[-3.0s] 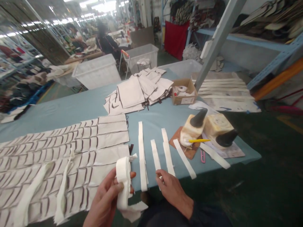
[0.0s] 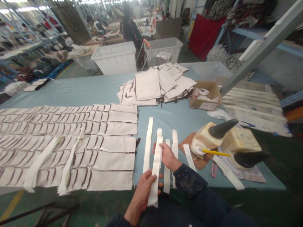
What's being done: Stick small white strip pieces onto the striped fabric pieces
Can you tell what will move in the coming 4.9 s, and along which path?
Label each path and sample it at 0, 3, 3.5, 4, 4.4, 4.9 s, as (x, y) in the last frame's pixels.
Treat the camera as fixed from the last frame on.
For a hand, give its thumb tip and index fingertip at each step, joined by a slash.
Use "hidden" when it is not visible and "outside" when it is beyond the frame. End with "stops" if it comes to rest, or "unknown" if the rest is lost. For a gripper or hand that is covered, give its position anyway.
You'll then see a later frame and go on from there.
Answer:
bundle of white strips: (156, 167) (138, 156) stops

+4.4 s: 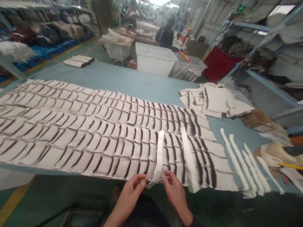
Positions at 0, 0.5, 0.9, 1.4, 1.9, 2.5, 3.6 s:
bundle of white strips: (159, 159) (160, 151) (162, 150) (152, 149) (145, 144) (145, 146) (128, 148)
left hand: (147, 180)/(147, 177) (164, 164)/(161, 163) (164, 164)/(163, 166) (146, 157)/(147, 158) (144, 152)/(144, 159) (145, 153)/(143, 161) (120, 153)/(118, 159)
right hand: (164, 175)/(164, 173) (163, 169)/(160, 172) unknown

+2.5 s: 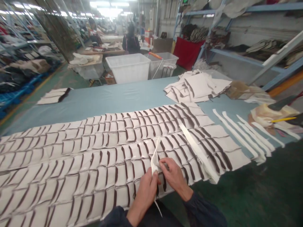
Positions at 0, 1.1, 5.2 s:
bundle of white strips: (155, 162) (139, 173) hidden
left hand: (158, 170)/(159, 179) (133, 183)/(134, 189) unknown
right hand: (162, 163)/(160, 163) (161, 144)/(161, 147) outside

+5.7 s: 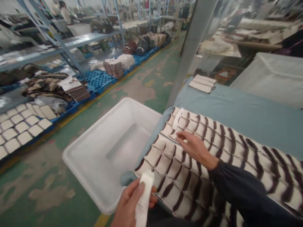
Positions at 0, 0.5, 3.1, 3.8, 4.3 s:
bundle of white strips: (144, 195) (155, 204) hidden (180, 156) (165, 167)
small white strip piece: hidden hidden (268, 89) (273, 111) (245, 133)
left hand: (144, 181)/(148, 181) (158, 191)/(160, 179) unknown
right hand: (176, 139)/(175, 137) (166, 192)/(164, 185) (275, 54)/(258, 75) (269, 68)/(243, 95) (254, 87)/(238, 105)

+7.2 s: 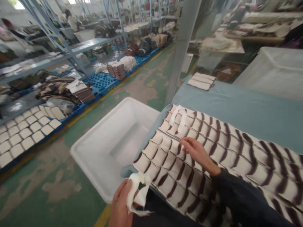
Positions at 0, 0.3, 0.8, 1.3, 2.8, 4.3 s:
bundle of white strips: (137, 190) (141, 188) (147, 193) (143, 194) hidden (141, 181)
small white strip piece: hidden hidden hidden (156, 189) (202, 108) (193, 121)
left hand: (131, 183)/(133, 182) (138, 179)/(140, 177) (148, 188)/(150, 193) (142, 184)/(143, 184) unknown
right hand: (180, 142)/(179, 143) (157, 190)/(154, 192) (156, 204)/(153, 192) (159, 194)/(160, 198) (202, 104)/(204, 107) (195, 139)/(195, 140)

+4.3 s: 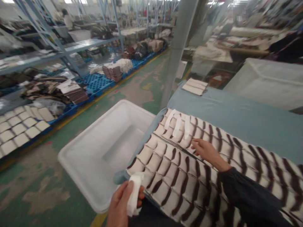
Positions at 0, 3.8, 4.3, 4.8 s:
bundle of white strips: (134, 192) hidden hidden (142, 213)
small white strip piece: hidden (208, 120) (199, 127) (203, 135)
right hand: (189, 145)/(189, 145) (212, 116)/(209, 118) (199, 137)/(198, 136) (199, 161)/(198, 156)

